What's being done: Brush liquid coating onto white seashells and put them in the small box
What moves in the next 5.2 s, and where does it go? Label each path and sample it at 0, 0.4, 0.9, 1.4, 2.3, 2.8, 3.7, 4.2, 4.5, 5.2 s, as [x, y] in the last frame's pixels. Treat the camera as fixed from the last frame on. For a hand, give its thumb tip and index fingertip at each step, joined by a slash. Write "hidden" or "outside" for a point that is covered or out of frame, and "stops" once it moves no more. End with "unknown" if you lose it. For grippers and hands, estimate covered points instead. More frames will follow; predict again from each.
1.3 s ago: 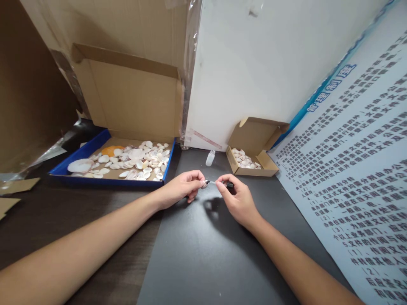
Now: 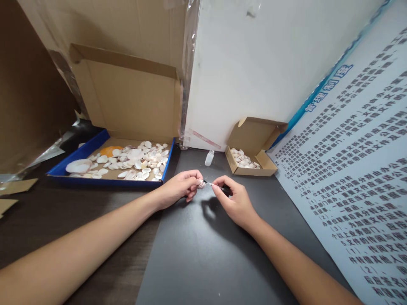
small brush with black cap handle: [216, 186] [215, 187] [215, 189] [216, 188] [215, 188] [214, 190] [216, 188] [212, 191] [210, 184] [207, 187]
small ribbed pinkish-white seashell: [201, 184] [202, 184] [201, 182] [201, 181] [201, 182] [200, 183] [201, 182] [200, 181] [199, 178] [197, 176]
left hand: [205, 182]/[199, 185] [206, 183]/[199, 186] [202, 184]/[199, 185] [202, 183]/[198, 184] [202, 183]/[198, 183] [201, 185]/[197, 184] [202, 183]/[197, 183] [201, 182]/[197, 182] [199, 178]/[196, 179] [199, 174]/[195, 179]

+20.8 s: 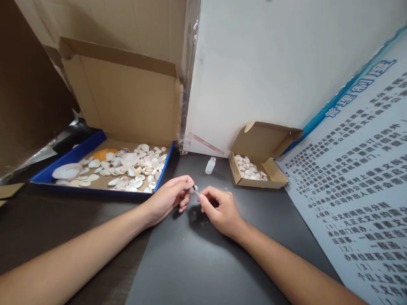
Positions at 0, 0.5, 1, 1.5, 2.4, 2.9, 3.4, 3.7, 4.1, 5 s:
small brush with black cap handle: [201, 196] [204, 193] [208, 193] [209, 195] [210, 194] [209, 193] [207, 197] [207, 196] [204, 198] [206, 199]
left hand: [196, 185]/[192, 191] [195, 184]/[189, 190] [197, 185]/[190, 191] [197, 187]/[192, 191] [201, 190]/[196, 192] [197, 189]/[193, 191] [197, 186]/[193, 189] [196, 185]/[192, 188] [197, 186]/[193, 188] [134, 165]/[128, 170]
right hand: [200, 198]/[201, 207] [204, 193]/[203, 201] [209, 194]/[208, 200] [209, 196]/[211, 202] [208, 195]/[209, 199] [207, 195]/[208, 199] [205, 198]/[206, 202] [205, 198]/[207, 204] [203, 198]/[205, 206] [205, 197]/[207, 208]

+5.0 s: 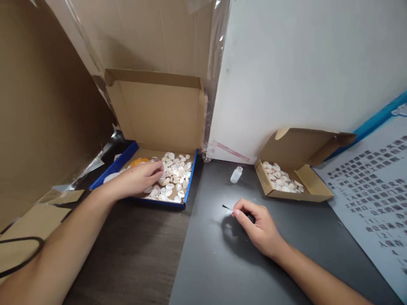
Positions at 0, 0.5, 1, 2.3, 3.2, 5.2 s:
small brush with black cap handle: [235, 212] [234, 211] [233, 212] [241, 203] [237, 207] [234, 208]
right hand: [234, 209]/[236, 221] [232, 209]/[235, 221] [231, 210]/[235, 222] [241, 202]/[241, 210] [236, 206]/[238, 215] [233, 208]/[235, 217]

